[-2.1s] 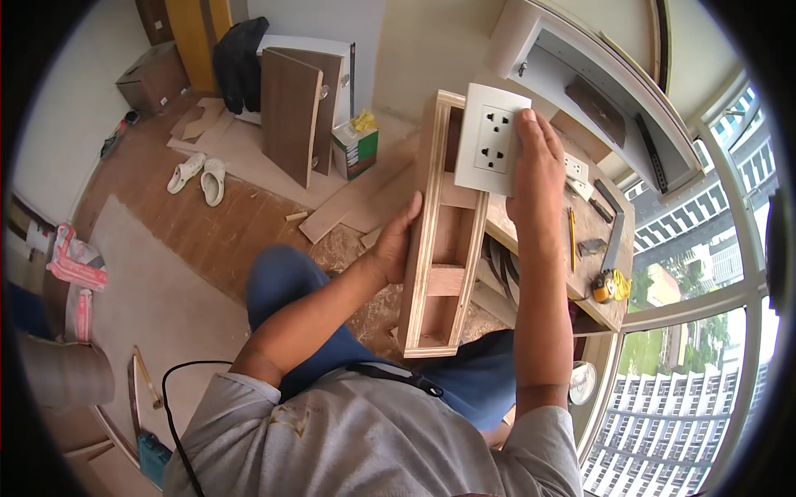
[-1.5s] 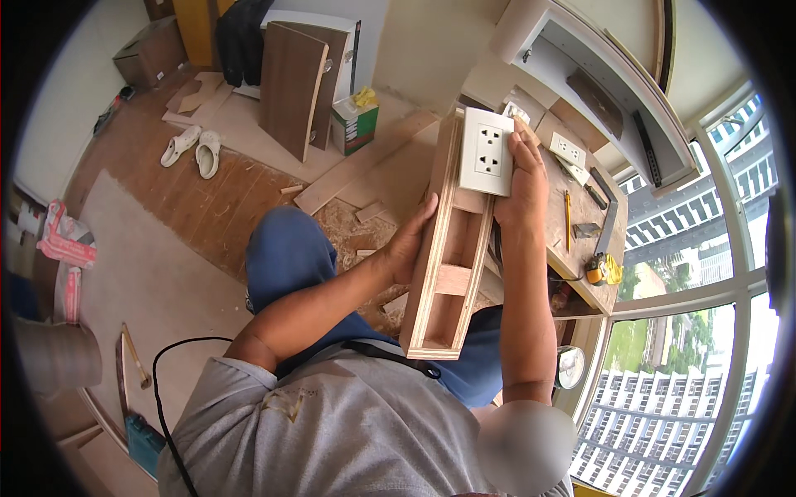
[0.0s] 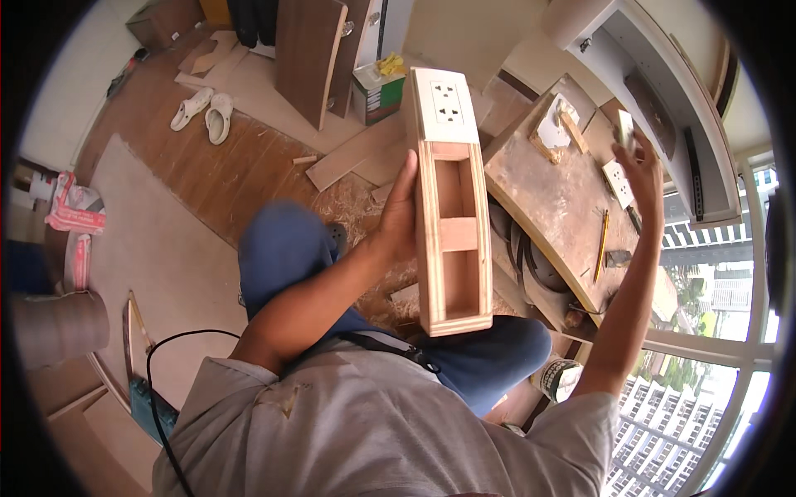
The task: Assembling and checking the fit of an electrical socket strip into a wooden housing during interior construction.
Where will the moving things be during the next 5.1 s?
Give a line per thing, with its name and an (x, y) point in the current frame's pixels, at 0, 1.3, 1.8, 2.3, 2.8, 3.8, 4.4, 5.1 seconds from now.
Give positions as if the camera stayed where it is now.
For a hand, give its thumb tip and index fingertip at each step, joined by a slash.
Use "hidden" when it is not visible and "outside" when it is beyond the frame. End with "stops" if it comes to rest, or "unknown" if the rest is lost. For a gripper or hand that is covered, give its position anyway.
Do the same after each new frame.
wooden three-compartment housing: (450, 199) (440, 216) (445, 193) (427, 191) (422, 184) (469, 267) (468, 273) (462, 289)
white double socket plate: (445, 104) (418, 108) (425, 90) (393, 82) (392, 90) (505, 169) (510, 184) (511, 213)
white double socket plate: (626, 130) (440, 188) (459, 174) (443, 172) (441, 176) (488, 274) (486, 277) (469, 297)
white double socket plate: (617, 183) (617, 183) (629, 158) (487, 262) (478, 263) (462, 361) (454, 361) (424, 366)
left hand: (404, 148)/(469, 161) (394, 157)/(463, 165) (409, 144)/(461, 148) (399, 148)/(438, 132) (395, 153)/(435, 139) (466, 221)/(501, 233) (468, 226)/(503, 243) (474, 238)/(495, 239)
right hand: (616, 143)/(632, 130) (615, 176)/(630, 154) (624, 169)/(633, 155) (469, 280)/(504, 244) (464, 267)/(492, 240) (496, 162)/(519, 121) (495, 222)/(530, 134) (503, 237)/(537, 170)

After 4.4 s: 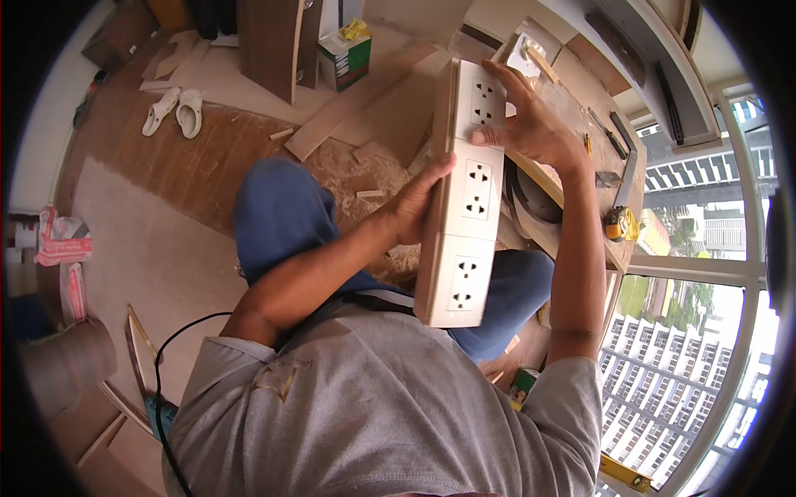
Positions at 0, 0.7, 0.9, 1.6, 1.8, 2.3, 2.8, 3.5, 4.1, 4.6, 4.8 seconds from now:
wooden three-compartment housing: (458, 194) (455, 212) (452, 209) (452, 212) (457, 211) (458, 210) (459, 211) (462, 209) (452, 209) stops
white double socket plate: (481, 104) (488, 130) (488, 128) (502, 129) (528, 98) (594, 150) (594, 157) (579, 138) (503, 131) (494, 130) (493, 133)
white double socket plate: (476, 190) (461, 213) (457, 212) (467, 217) (467, 215) (461, 213) (462, 214) (472, 215) (466, 214) stops
white double socket plate: (464, 282) (431, 294) (428, 292) (436, 292) (435, 293) (433, 291) (432, 292) (439, 292) stops
left hand: (450, 144)/(486, 164) (458, 154)/(477, 163) (465, 152)/(482, 157) (482, 183)/(486, 169) (479, 182)/(483, 169) (474, 180)/(477, 170) (475, 178)/(475, 169) (482, 180)/(486, 170) (477, 182)/(481, 167) stops
right hand: (474, 141)/(491, 59) (484, 153)/(504, 89) (486, 144)/(505, 90) (528, 88)/(514, 86) (545, 73)/(528, 72) (581, 119)/(573, 117) (576, 124)/(568, 119) (575, 129)/(560, 112) (520, 155)/(529, 150) (517, 142)/(510, 155) (515, 146)/(507, 154)

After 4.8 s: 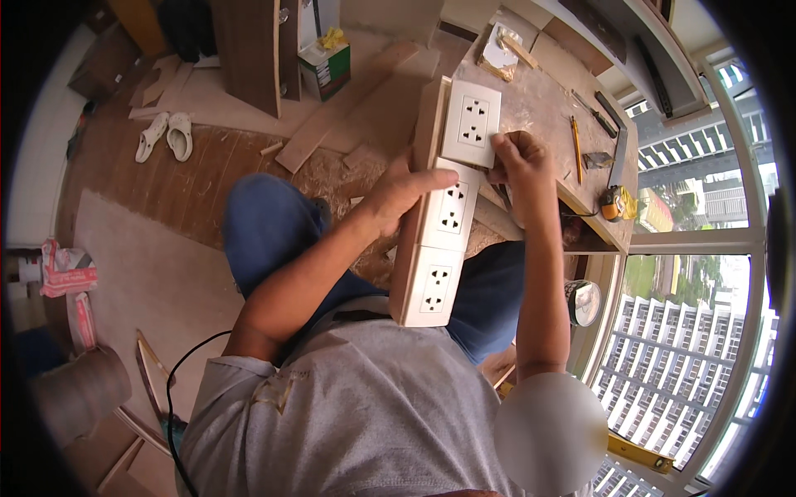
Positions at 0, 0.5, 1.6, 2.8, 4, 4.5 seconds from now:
white double socket plate: (473, 123) (467, 125) (462, 124) (482, 120) (459, 120) (450, 128)
left hand: (457, 175)/(463, 154) (453, 174)/(458, 153) (457, 171)/(461, 156) (461, 169)/(452, 160) (439, 145)/(457, 146) (435, 150)/(454, 154)
right hand: (497, 133)/(490, 143) (493, 133)/(489, 130) (463, 115)/(473, 84) (466, 113)/(499, 96) (478, 189)/(495, 149) (455, 243)/(459, 209)

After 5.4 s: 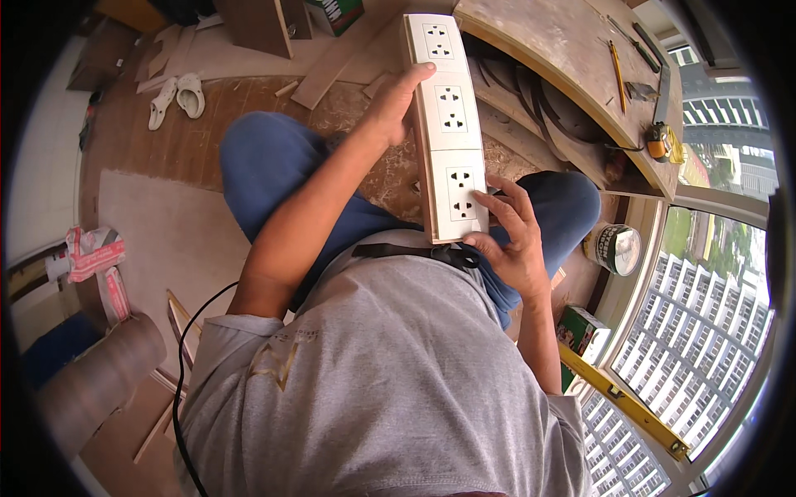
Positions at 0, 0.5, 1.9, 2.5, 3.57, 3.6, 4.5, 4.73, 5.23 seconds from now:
wooden three-compartment housing: (444, 122) (441, 89) (465, 146) (465, 148) (474, 146) (468, 143) (181, 37) hidden hidden
white double socket plate: (437, 42) (382, 13) (380, 118) (390, 126) (397, 119) (387, 120) hidden hidden hidden
white double socket plate: (450, 109) (457, 82) (477, 143) (473, 145) (489, 145) (482, 142) (174, 21) hidden hidden
white double socket plate: (460, 194) (515, 152) (558, 174) (555, 172) (561, 172) (557, 167) outside hidden hidden
left hand: (434, 66)/(448, 68) (410, 46)/(415, 27) (357, 140)/(337, 99) (392, 162)/(419, 85) (311, 103)/(320, 82) (316, 111)/(329, 91) unknown
right hand: (467, 238)/(477, 191) (544, 158)/(523, 145) (583, 178)/(589, 168) (536, 194)/(577, 145) (607, 182)/(589, 154) (599, 179)/(582, 152) outside unknown

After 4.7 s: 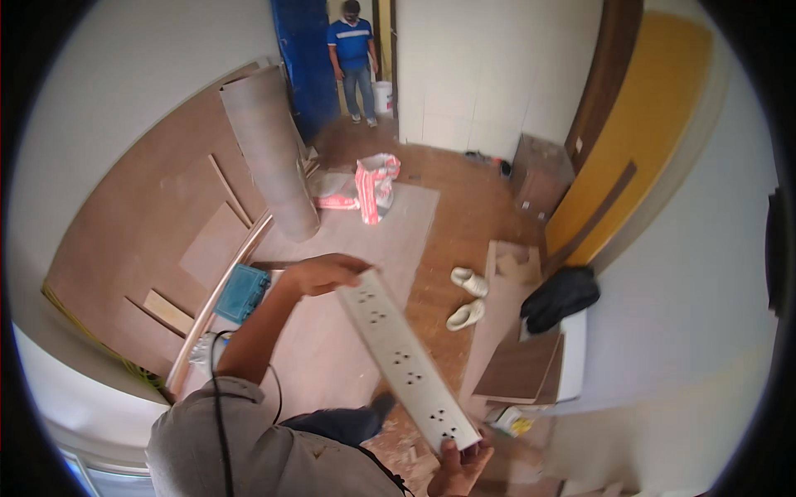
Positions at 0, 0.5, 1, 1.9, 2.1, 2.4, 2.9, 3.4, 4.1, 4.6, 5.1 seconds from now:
wooden three-compartment housing: (404, 365) (284, 225) (393, 191) (326, 110) (283, 71) (253, 60) (250, 78) (247, 79) (248, 72) (248, 72) hidden
white double socket plate: (371, 306) (220, 189) (347, 176) (296, 109) (258, 70) (232, 62) (228, 81) (228, 83) (232, 75) (232, 75) hidden
white double socket plate: (407, 368) (271, 220) (396, 186) (327, 105) (282, 64) (252, 52) (249, 70) (246, 72) (245, 70) (245, 70) hidden
white double socket plate: (443, 424) (344, 253) (444, 190) (355, 97) (309, 57) (270, 45) (264, 63) (260, 64) (261, 60) (261, 60) hidden
left hand: (362, 283)/(380, 275) (201, 189)/(221, 176) (317, 183)/(319, 184) (276, 119)/(279, 127) (242, 88)/(239, 89) (216, 68)/(216, 76) (218, 83)/(216, 91) (217, 87)/(215, 97) (284, 86)/(281, 95) (407, 311)/(410, 310) (338, 13)/(336, 27)
right hand: (448, 442)/(475, 432) (376, 253)/(400, 235) (452, 191)/(456, 187) (366, 94)/(363, 97) (322, 52)/(318, 57) (275, 40)/(274, 45) (266, 60)/(265, 66) (265, 59)/(264, 65) (298, 72)/(296, 78) (355, 183)/(358, 184) (292, 227)/(296, 227)

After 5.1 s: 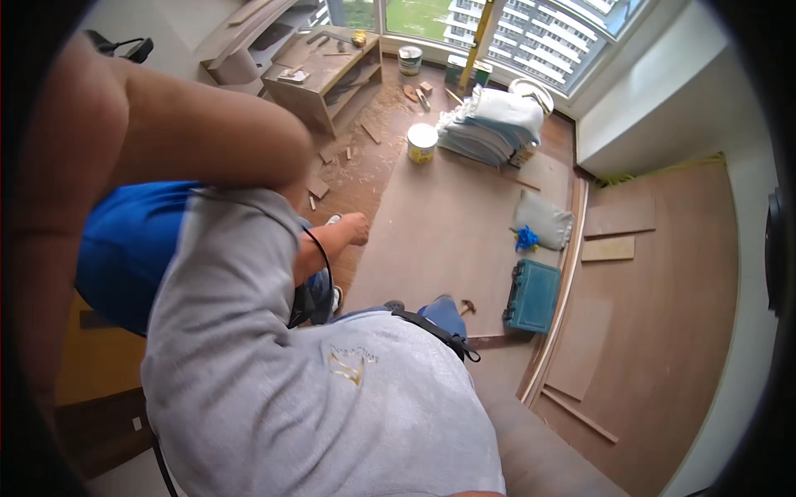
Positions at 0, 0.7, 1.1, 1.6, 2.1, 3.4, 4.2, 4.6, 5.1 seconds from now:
right hand: (480, 361)/(477, 363) (534, 225)/(532, 226) (498, 252)/(496, 254) (533, 285)/(533, 286) (543, 220)/(542, 221) (515, 140)/(515, 143) (518, 140)/(518, 145) (506, 136)/(505, 139) (503, 124)/(499, 119)

